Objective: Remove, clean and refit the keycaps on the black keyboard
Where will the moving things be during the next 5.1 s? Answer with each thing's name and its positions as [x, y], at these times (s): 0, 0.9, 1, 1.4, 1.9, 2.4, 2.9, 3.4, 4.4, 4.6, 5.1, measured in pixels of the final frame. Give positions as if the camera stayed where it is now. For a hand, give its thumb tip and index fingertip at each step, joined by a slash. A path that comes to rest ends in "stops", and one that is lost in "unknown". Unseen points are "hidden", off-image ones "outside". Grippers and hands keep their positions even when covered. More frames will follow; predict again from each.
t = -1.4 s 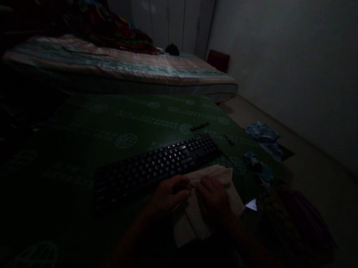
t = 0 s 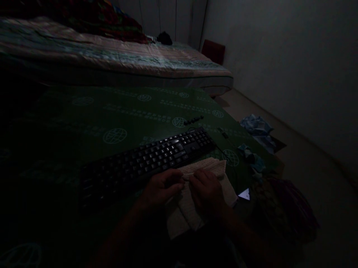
left hand: [183, 186]/[183, 178] [184, 179]/[178, 172] [184, 179]/[178, 172] [186, 177]/[178, 171] [189, 176]/[179, 170] [187, 177]/[177, 169] [188, 177]/[178, 170] [188, 177]/[180, 170] [187, 176]/[179, 170] [185, 176]/[178, 170] [185, 181]/[184, 178]

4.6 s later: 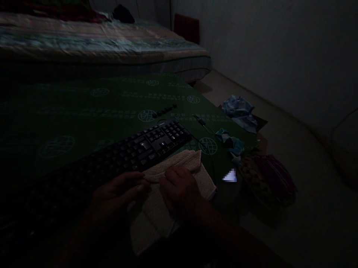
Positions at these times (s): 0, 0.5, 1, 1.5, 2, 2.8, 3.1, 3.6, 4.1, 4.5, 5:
black keycap: [154, 115] [154, 115] [154, 115] [154, 115] [154, 115] [154, 120] [154, 122] [154, 127] [158, 149] stops
left hand: [148, 185]/[142, 178] [149, 189]/[151, 185] unknown
right hand: [162, 188]/[163, 189] [162, 189]/[162, 190] [159, 191]/[158, 189] [160, 191]/[157, 189] [161, 180]/[159, 185] [155, 120]/[155, 119] [155, 121]/[155, 120] [154, 129]/[155, 130] [162, 157]/[161, 156] stops

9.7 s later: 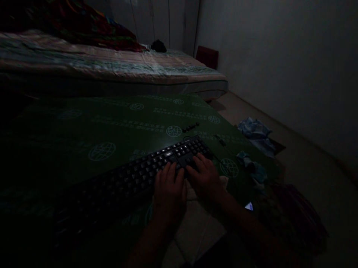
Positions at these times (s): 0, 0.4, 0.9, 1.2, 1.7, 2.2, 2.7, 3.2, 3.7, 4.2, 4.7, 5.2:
right hand: [190, 175]/[186, 167] [191, 174]/[188, 166] [192, 188]/[187, 179] [192, 188]/[187, 180] [193, 190]/[187, 181] [194, 189]/[188, 181] [194, 189]/[188, 181] [195, 191]/[187, 181] [194, 190]/[187, 180] [196, 179]/[192, 172] [201, 156]/[206, 145] [202, 155]/[207, 144]

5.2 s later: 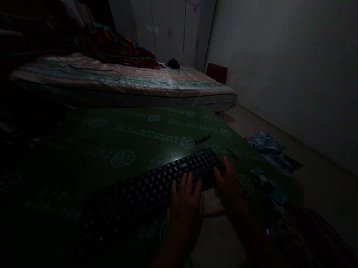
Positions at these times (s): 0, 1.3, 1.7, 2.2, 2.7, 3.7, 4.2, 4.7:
right hand: [217, 167]/[222, 156] [216, 171]/[219, 158] [215, 171]/[219, 159] [215, 172]/[219, 160] [215, 171]/[218, 160] [203, 143]/[201, 143] [199, 144]/[198, 143] [197, 144]/[195, 144]

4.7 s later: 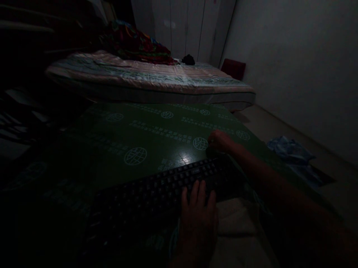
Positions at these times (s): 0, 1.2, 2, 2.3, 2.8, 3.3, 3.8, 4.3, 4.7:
black keycap: [210, 145] [218, 185] [219, 178] stops
right hand: [212, 145]/[209, 145] [220, 190]/[219, 192] [219, 191]/[217, 187] [220, 192]/[217, 189] [222, 191]/[219, 188] [222, 190]/[219, 188] [222, 190]/[220, 189] stops

